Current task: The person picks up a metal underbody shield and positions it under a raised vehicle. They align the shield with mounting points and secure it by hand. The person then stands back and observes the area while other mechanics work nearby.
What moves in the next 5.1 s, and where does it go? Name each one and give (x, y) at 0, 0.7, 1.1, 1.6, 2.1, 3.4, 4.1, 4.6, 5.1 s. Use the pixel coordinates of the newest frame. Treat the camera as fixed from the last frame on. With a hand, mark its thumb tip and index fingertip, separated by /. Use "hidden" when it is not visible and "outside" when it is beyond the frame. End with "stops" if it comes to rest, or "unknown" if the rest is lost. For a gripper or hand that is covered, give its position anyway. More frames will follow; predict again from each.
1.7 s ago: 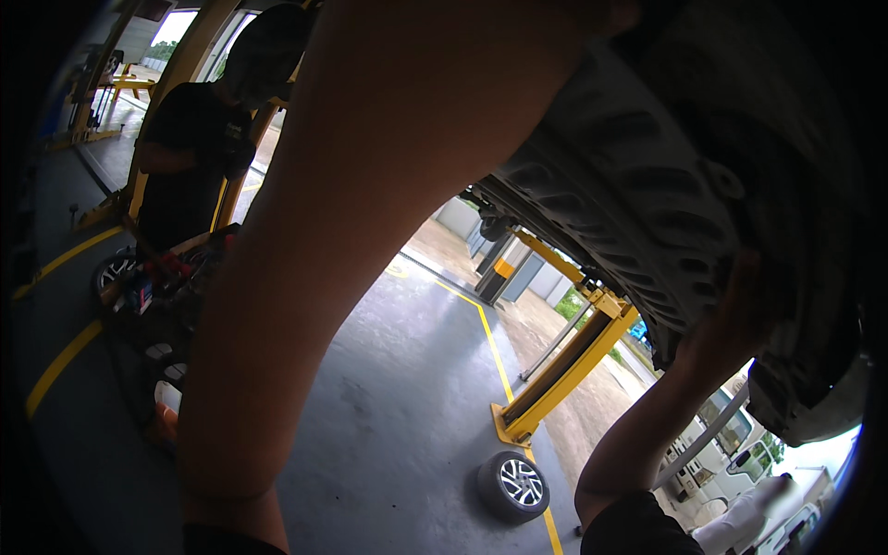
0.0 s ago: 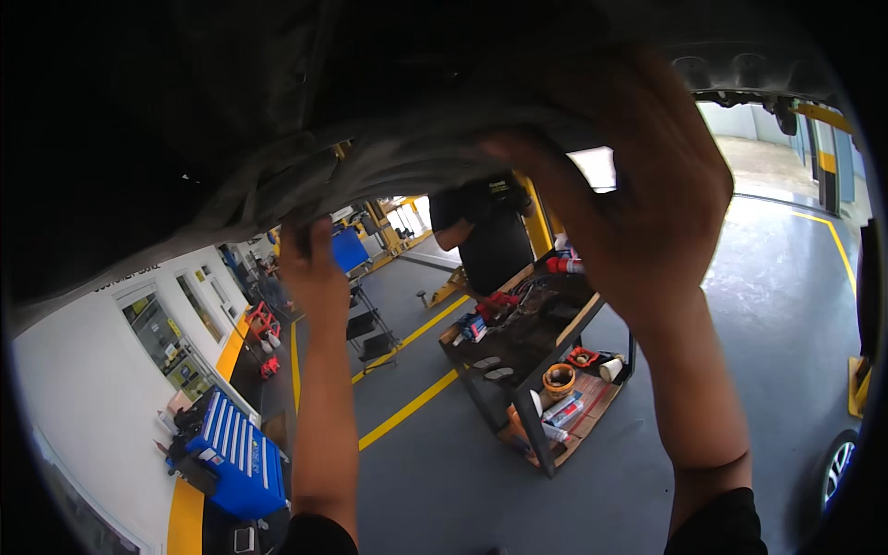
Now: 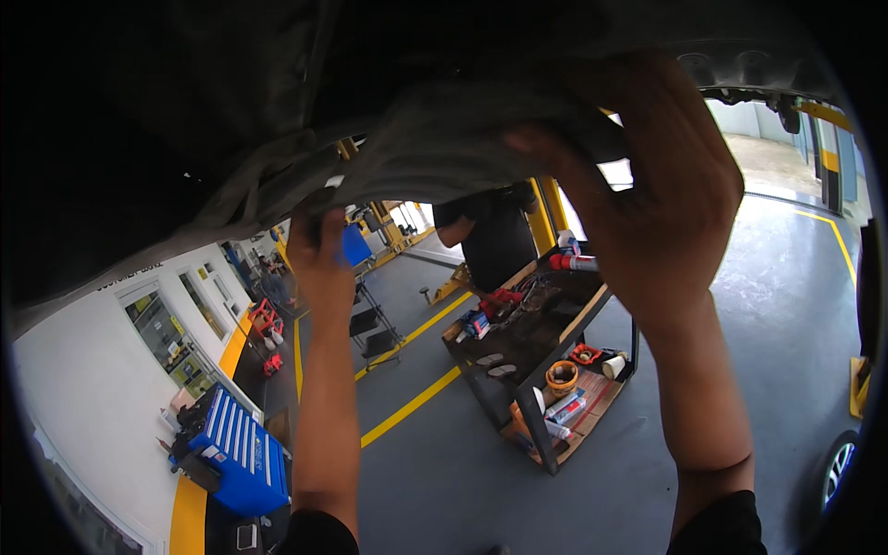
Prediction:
gray ribbed underbody shield: (437, 155) (425, 99) (422, 84) (449, 88) (443, 97) (458, 86) (443, 84) (422, 73) (410, 80)
left hand: (332, 204)/(327, 196) (318, 142)/(335, 149) (308, 142)/(332, 156) (361, 144)/(371, 161) (354, 158)/(356, 158) (359, 186)/(344, 167) (354, 163)/(351, 187) (345, 154)/(344, 166) (351, 157)/(344, 160)
right hand: (527, 130)/(555, 77) (565, 89)/(607, 28) (560, 89)/(597, 27) (566, 101)/(606, 35) (569, 122)/(617, 45) (501, 173)/(543, 56) (537, 147)/(596, 41) (549, 112)/(613, 16) (547, 122)/(617, 17)

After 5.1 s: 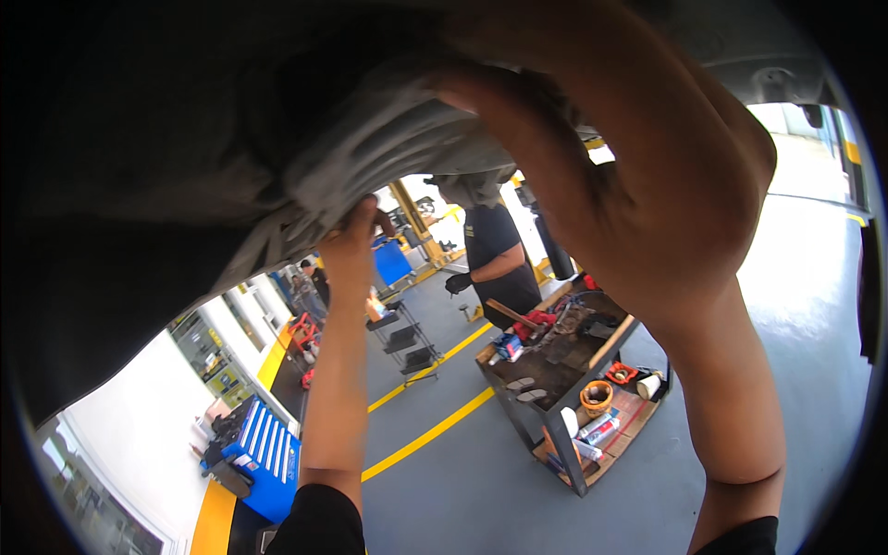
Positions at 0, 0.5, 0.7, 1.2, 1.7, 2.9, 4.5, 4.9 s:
gray ribbed underbody shield: (409, 136) (409, 136) (414, 134) (429, 108) (372, 132) (295, 177) hidden (426, 174)
left hand: (369, 202)/(363, 204) (365, 198)/(378, 223) (334, 221)/(370, 220) (303, 227)/(313, 223) (303, 220)/(313, 230) (291, 234)/(291, 245) (315, 212)/(298, 194) (334, 210)/(309, 197)
right hand: (531, 195)/(600, 61) (432, 202)/(495, 46) (451, 203)/(522, 54) (434, 234)/(519, 78) (310, 213)/(362, 94) (322, 225)/(365, 217) (355, 182)/(352, 154) (364, 183)/(415, 174)

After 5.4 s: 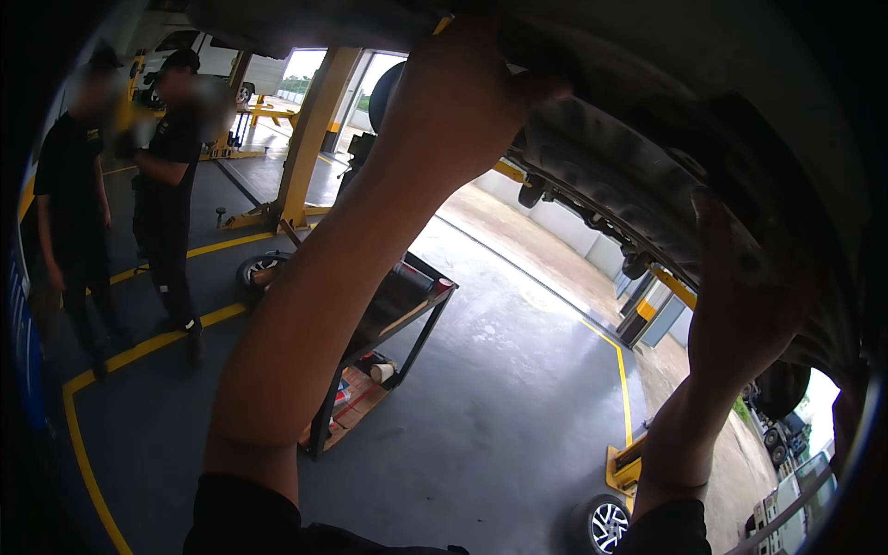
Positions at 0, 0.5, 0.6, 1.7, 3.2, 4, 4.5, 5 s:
gray ribbed underbody shield: (645, 180) (631, 176) (629, 178) (637, 242) (757, 254) (762, 255) (766, 257) (752, 230)
left hand: (560, 76)/(501, 18) (565, 83)/(526, 34) (568, 79)/(530, 27) (563, 170)/(541, 142) (573, 132)/(560, 103) (570, 125)/(588, 100) (565, 109)/(574, 69) (571, 133)/(573, 96)
right hand: (725, 218)/(765, 196) (684, 144)/(725, 139) (686, 140)/(729, 137) (661, 252)/(660, 209) (667, 221)/(683, 180) (646, 186)/(637, 172) (626, 160)/(624, 148) (622, 131)/(613, 133)

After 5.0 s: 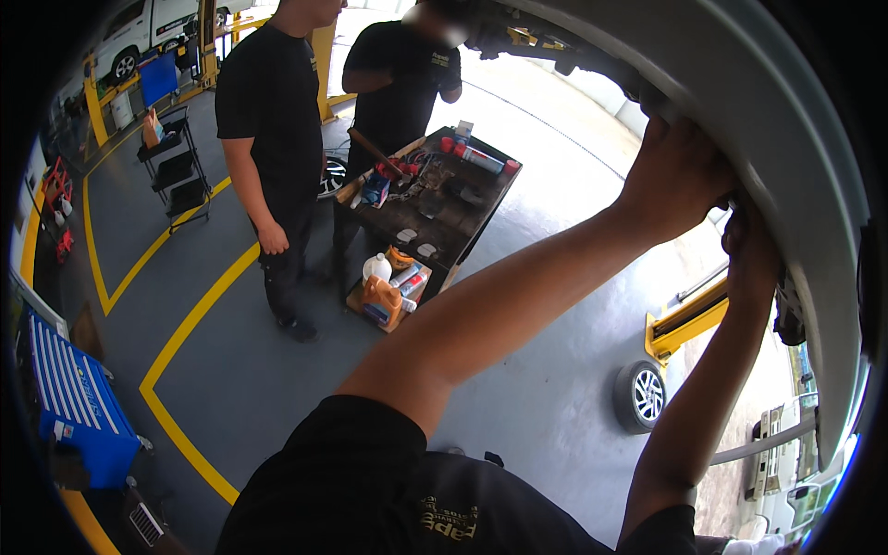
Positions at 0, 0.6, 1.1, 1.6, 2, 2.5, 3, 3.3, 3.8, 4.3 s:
gray ribbed underbody shield: (787, 298) (788, 290) (784, 288) (781, 283) (768, 231) (753, 221) (755, 215) (750, 207) (752, 207) (739, 237)
left hand: (726, 186)/(737, 170) (736, 185)/(749, 174) (737, 184)/(749, 154) (733, 178)/(741, 155) (721, 188)/(722, 171) (737, 181)/(739, 158) (733, 174)/(741, 160) (724, 163)/(725, 141) (722, 165)/(726, 141) (706, 155)/(699, 140)
right hand: (750, 188)/(744, 184) (742, 211)/(741, 197) (739, 201)/(738, 185) (742, 185)/(741, 175) (735, 234)/(739, 220) (778, 245)/(773, 261) (783, 239)/(794, 242) (780, 243)/(794, 251) (772, 285)/(782, 267) (779, 280)/(787, 277)

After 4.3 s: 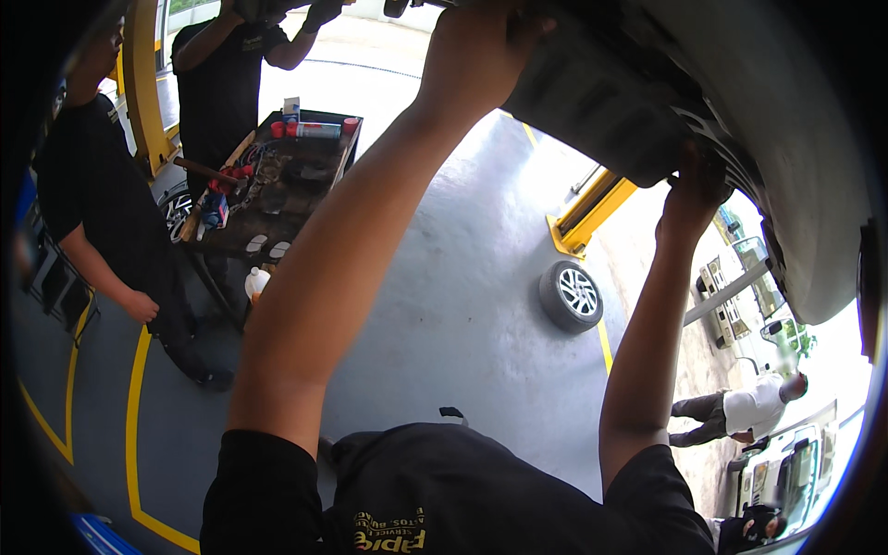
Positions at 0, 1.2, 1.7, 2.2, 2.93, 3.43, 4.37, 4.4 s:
gray ribbed underbody shield: (624, 104) (646, 80) (651, 78) (648, 71) (656, 56) (667, 53) (673, 61) (674, 62)
left hand: (543, 12)/outside outside (573, 7)/outside (570, 37)/(557, 28) (575, 19)/(541, 46) outside/(560, 22) (584, 12)/(566, 18) (586, 11)/(567, 18)
right hand: (692, 144)/(699, 139) (703, 127)/(728, 132) (699, 118)/(733, 132) (711, 117)/(733, 126) (656, 86)/(725, 130) (673, 74)/(740, 133) (688, 82)/(760, 152) (687, 82)/(759, 152)

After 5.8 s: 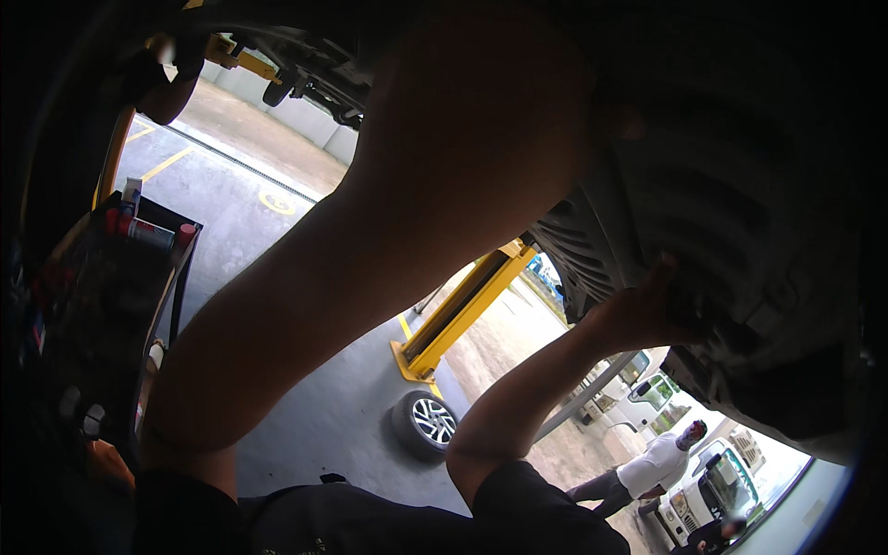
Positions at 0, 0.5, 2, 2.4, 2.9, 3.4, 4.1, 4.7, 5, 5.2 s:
gray ribbed underbody shield: (687, 201) (694, 190) (635, 251) stops
small black fastener clips: hidden hidden hidden (435, 481) (361, 525) (341, 548) outside outside outside outside
left hand: (620, 98)/(569, 113) (618, 79)/(583, 79) (417, 356)/(437, 340) (433, 464)/(433, 444) (352, 526)/(353, 520) (333, 549)/(340, 542) outside outside outside outside
right hand: (651, 232)/(720, 310) (648, 224)/(714, 305) (504, 346)/(522, 335) (435, 471)/(430, 451) (370, 531)/(363, 516) (353, 554)/(350, 540) outside outside outside outside

